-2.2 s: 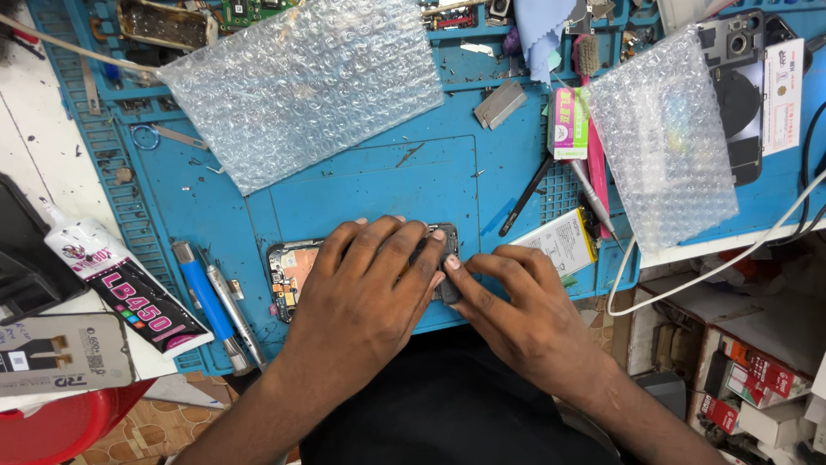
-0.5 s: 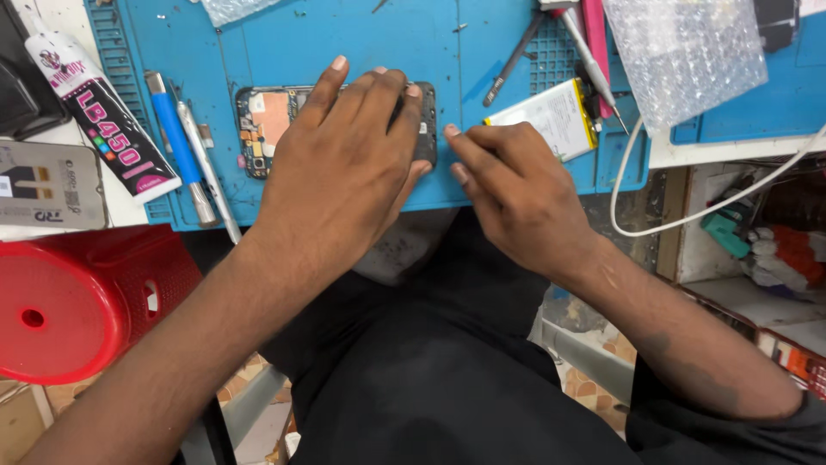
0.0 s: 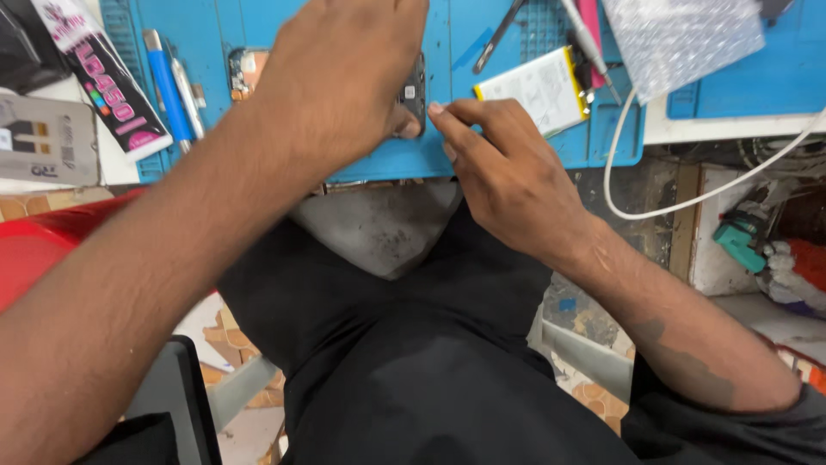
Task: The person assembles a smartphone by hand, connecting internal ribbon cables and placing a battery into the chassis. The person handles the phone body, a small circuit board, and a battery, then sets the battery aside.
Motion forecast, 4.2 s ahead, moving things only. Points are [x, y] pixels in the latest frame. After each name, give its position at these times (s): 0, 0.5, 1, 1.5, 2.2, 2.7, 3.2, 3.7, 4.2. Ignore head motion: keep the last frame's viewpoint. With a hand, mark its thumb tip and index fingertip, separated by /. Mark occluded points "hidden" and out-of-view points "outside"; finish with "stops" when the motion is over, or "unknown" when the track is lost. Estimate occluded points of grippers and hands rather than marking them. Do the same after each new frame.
white phone battery with yellow edges: [534, 97] [534, 97] [534, 97] [534, 97] [534, 97] [536, 94] outside outside outside
left hand: [408, 123]/[403, 30] [416, 132]/[403, 99] [416, 126]/[417, 77] [411, 149]/[412, 87] [526, 305]/[516, 235] outside/[635, 449] outside/[626, 464] unknown
right hand: [452, 150]/[432, 111] [560, 46]/[556, 16] [577, 27]/outside [565, 44]/outside outside [534, 138]/[531, 46] outside outside outside

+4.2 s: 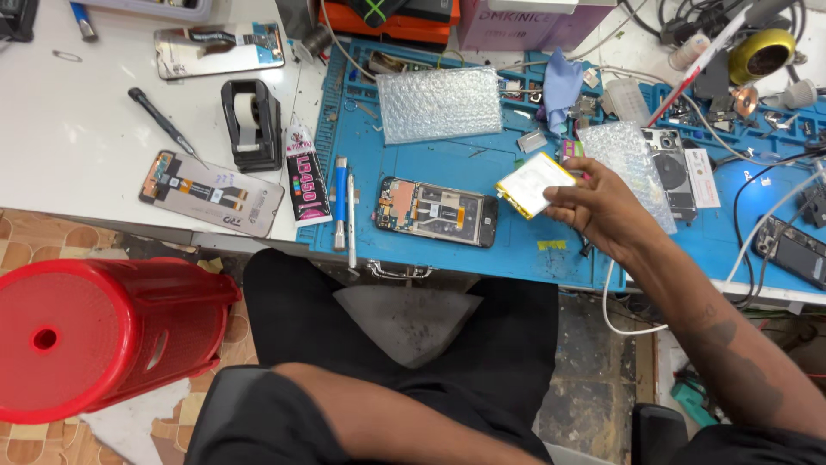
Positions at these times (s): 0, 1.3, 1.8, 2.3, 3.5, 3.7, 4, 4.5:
white phone battery with yellow edges: [536, 185] [536, 212] [466, 219] [453, 216] stops
left hand: outside [416, 247]/[405, 196] [416, 251]/[401, 191] [417, 254]/[404, 196] [415, 263]/[404, 198] [415, 258]/[405, 199] [419, 257]/[409, 204] [416, 242]/[401, 181]
right hand: [542, 184]/[555, 148] [537, 241]/[554, 186] [471, 244]/[479, 187] [459, 239]/[466, 184] [454, 267]/[445, 213] [443, 246]/[435, 200] [452, 217]/[423, 192] [454, 213]/[424, 191]

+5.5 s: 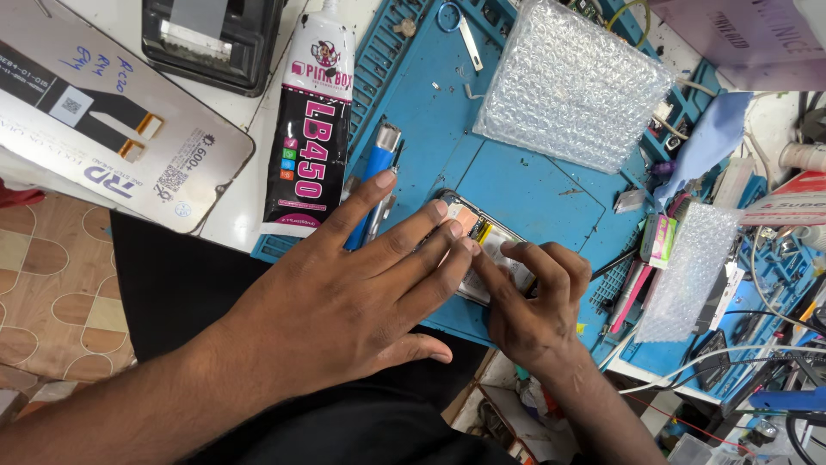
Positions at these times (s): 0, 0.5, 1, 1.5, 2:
white phone battery with yellow edges: [498, 260] [495, 266] [496, 273] [491, 273] [487, 292]
left hand: [446, 364]/[455, 247] [447, 366]/[443, 251] [449, 365]/[448, 253] [457, 353]/[453, 248] [430, 357]/[452, 282]
right hand: [500, 270]/[473, 250] [517, 264]/[477, 242] [537, 269]/[508, 249] [502, 308]/[500, 278] [463, 344]/[471, 310]

